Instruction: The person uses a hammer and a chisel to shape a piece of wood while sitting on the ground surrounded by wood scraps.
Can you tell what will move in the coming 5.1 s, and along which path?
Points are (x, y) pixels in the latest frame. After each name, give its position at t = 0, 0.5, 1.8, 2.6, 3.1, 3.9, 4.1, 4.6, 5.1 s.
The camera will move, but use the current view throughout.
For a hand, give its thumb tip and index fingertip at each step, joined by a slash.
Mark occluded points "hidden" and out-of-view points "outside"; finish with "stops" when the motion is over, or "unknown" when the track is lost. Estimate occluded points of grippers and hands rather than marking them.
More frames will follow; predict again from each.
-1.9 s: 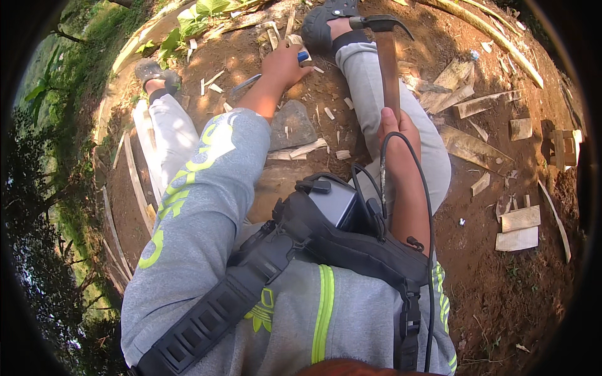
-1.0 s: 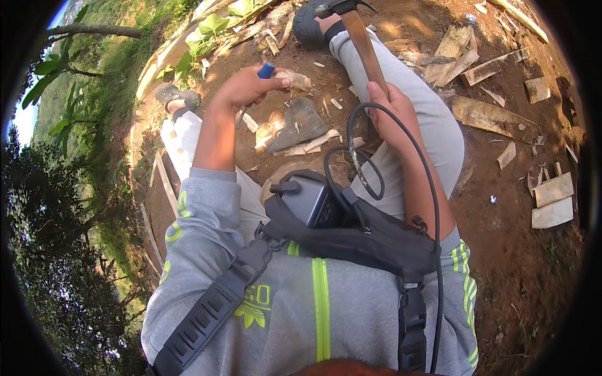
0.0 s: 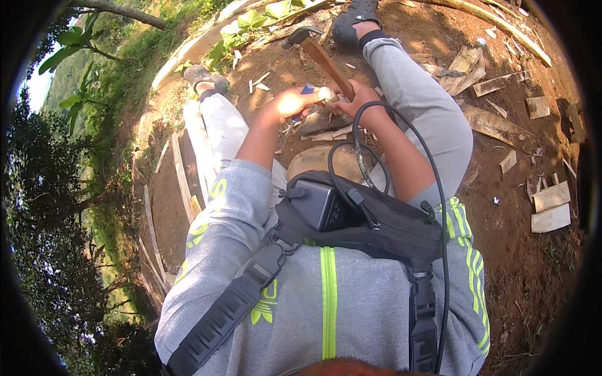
blue-handled chisel: (299, 111) (288, 89) (299, 81) (294, 91) (304, 83) (294, 82) (300, 77) (297, 83) (298, 82)
left hand: (324, 95)/(327, 96) (308, 68)/(303, 85) (307, 46)/(307, 77) (292, 58)/(301, 85) (303, 51)/(307, 80) (286, 49)/(296, 74) (295, 43)/(304, 72) (291, 50)/(300, 79) (290, 48)/(300, 78)

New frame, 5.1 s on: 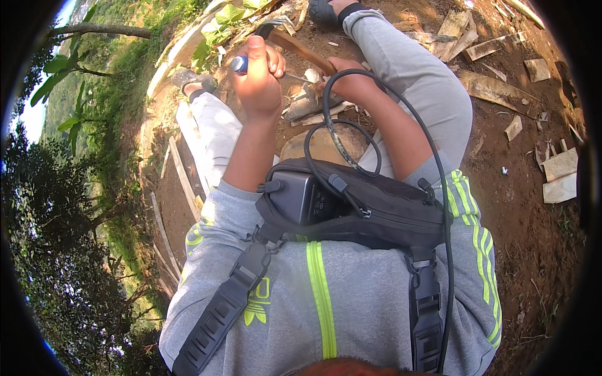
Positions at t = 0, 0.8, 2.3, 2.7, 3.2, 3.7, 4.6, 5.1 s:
claw hammer with wooden handle: (297, 49) (297, 47) (298, 45) (300, 45) (299, 51) (312, 41) (337, 48) (363, 24)
blue-handled chisel: (265, 70) (266, 80) (265, 77) (267, 74) (268, 69) (272, 70) (297, 73) (265, 74)
small pale wood block: (313, 79) (313, 78) (314, 77) (315, 76) (314, 81) (316, 82) (287, 96) (243, 121)
left hand: (251, 38)/(267, 66) (250, 53)/(266, 77) (242, 50)/(260, 77) (244, 48)/(262, 73) (257, 35)/(270, 62) (269, 35)/(278, 63) (313, 49)/(308, 70) (271, 41)/(277, 66)
right hand: (322, 87)/(327, 75) (322, 86)/(328, 75) (321, 87)/(328, 74) (321, 87)/(329, 74) (321, 89)/(328, 75) (329, 76)/(343, 69) (397, 87)/(423, 83) (400, 76)/(413, 90)

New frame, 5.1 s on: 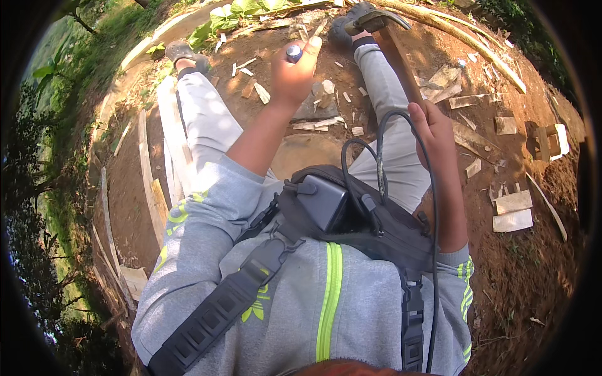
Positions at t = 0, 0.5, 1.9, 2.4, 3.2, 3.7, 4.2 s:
claw hammer with wooden handle: (395, 58) (417, 70) (385, 72) (380, 74) (371, 52) (377, 46) (396, 50)
blue-handled chisel: (297, 68) (316, 63) (331, 69) (314, 80) (304, 84) (312, 85) (292, 79)
small pale wood block: (326, 91) (326, 91) (326, 91) (326, 91) (368, 76) (374, 80) (390, 96)
left hand: (317, 41)/(310, 65) (340, 40)/(327, 64) (356, 58)/(348, 68) (335, 68)/(330, 73) (339, 89)/(330, 85) (340, 89)/(329, 83) (316, 53)/(314, 60)
right hand: (411, 105)/(414, 118) (425, 114)/(421, 130) (418, 123)/(434, 127) (395, 111)/(403, 122) (364, 74)/(369, 83) (349, 76)/(356, 78) (361, 75)/(363, 76)

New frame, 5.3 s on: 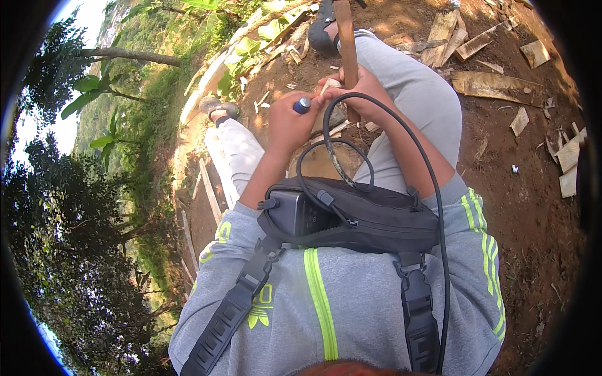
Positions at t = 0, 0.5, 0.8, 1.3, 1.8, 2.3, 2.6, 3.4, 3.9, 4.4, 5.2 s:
claw hammer with wooden handle: (346, 39) (338, 40) (314, 56) (312, 68) (323, 64) (322, 64) (323, 65) (328, 75) (333, 80) (355, 13) (325, 20)
blue-handled chisel: (297, 113) (301, 111) (298, 116) (303, 120) (273, 110) (271, 95) (275, 94) (289, 78) (291, 78) (291, 76) (290, 72)
small pale wood block: (327, 89) (325, 92) (314, 102) (316, 107) (318, 110) (317, 112) (317, 111) (317, 113) (316, 115) (309, 114) (309, 114)
left hand: (323, 100)/(318, 97) (324, 108)/(315, 88) (319, 115)/(311, 96) (318, 121)/(318, 107) (279, 88)/(286, 98) (275, 67)/(279, 94) (282, 66)/(284, 93) (300, 49)/(307, 69) (305, 53)/(309, 69) (302, 53)/(311, 57) (298, 53)/(308, 62)
right hand: (324, 93)/(332, 78) (325, 104)/(332, 82) (320, 110)/(324, 90) (322, 108)/(328, 99) (324, 105)/(330, 98) (323, 105)/(329, 97) (323, 105)/(328, 98) (323, 106)/(329, 98) (324, 104)/(330, 96) (373, 52)/(376, 58) (374, 74)/(404, 81)

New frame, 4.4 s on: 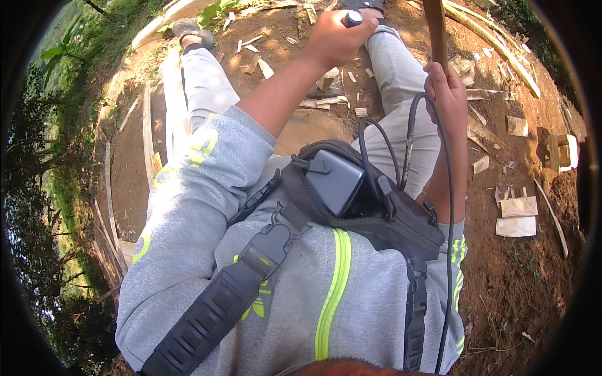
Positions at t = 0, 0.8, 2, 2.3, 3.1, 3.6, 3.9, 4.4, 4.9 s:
claw hammer with wooden handle: (436, 28) (437, 25) (456, 21) (414, 39) (467, 15) (410, 45) (417, 40) (403, 52) (419, 41)
left hand: (377, 24)/(372, 30) (373, 21)/(366, 32) (376, 27)/(364, 39) (375, 29)/(364, 40) (374, 30)/(365, 41) (371, 34)/(361, 43) (374, 37)/(357, 46) (371, 41)/(359, 48) (371, 41)/(359, 50)
right hand: (430, 64)/(424, 67) (453, 91)/(460, 106) (461, 86)/(458, 101) (457, 87)/(457, 101) (459, 89)/(456, 102) (444, 89)/(447, 103) (441, 93)/(449, 104) (430, 98)/(438, 106) (436, 94)/(438, 104)

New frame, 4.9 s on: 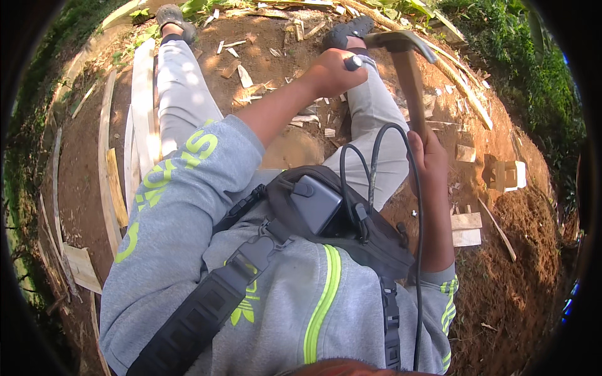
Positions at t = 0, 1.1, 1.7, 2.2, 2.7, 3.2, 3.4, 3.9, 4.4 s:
claw hammer with wooden handle: (411, 85) (401, 94) (383, 97) (389, 87) (381, 90) (393, 91) (393, 76) (356, 54) (355, 66)
blue-handled chisel: (345, 69) (343, 72) (338, 76) (287, 79) (296, 101) (292, 93) (289, 94) (262, 90) (246, 87)
small pale wood block: hidden hidden hidden (321, 105) (333, 112) (336, 102) (336, 104) (326, 82) (295, 64)
left hand: (364, 73)/(351, 78) (360, 79)/(348, 84) (353, 86)/(342, 89) (326, 84)/(310, 84) (316, 124)/(314, 113) (322, 108)/(308, 103) (322, 110)/(307, 104) (301, 92)/(294, 73) (273, 75)/(276, 70)
right hand: (417, 131)/(413, 137) (411, 135)/(408, 144) (402, 137)/(406, 148) (392, 121)/(385, 135) (378, 116)/(367, 129) (368, 112)/(369, 120) (357, 106)/(365, 107) (327, 103)/(339, 96) (328, 107)/(334, 97)

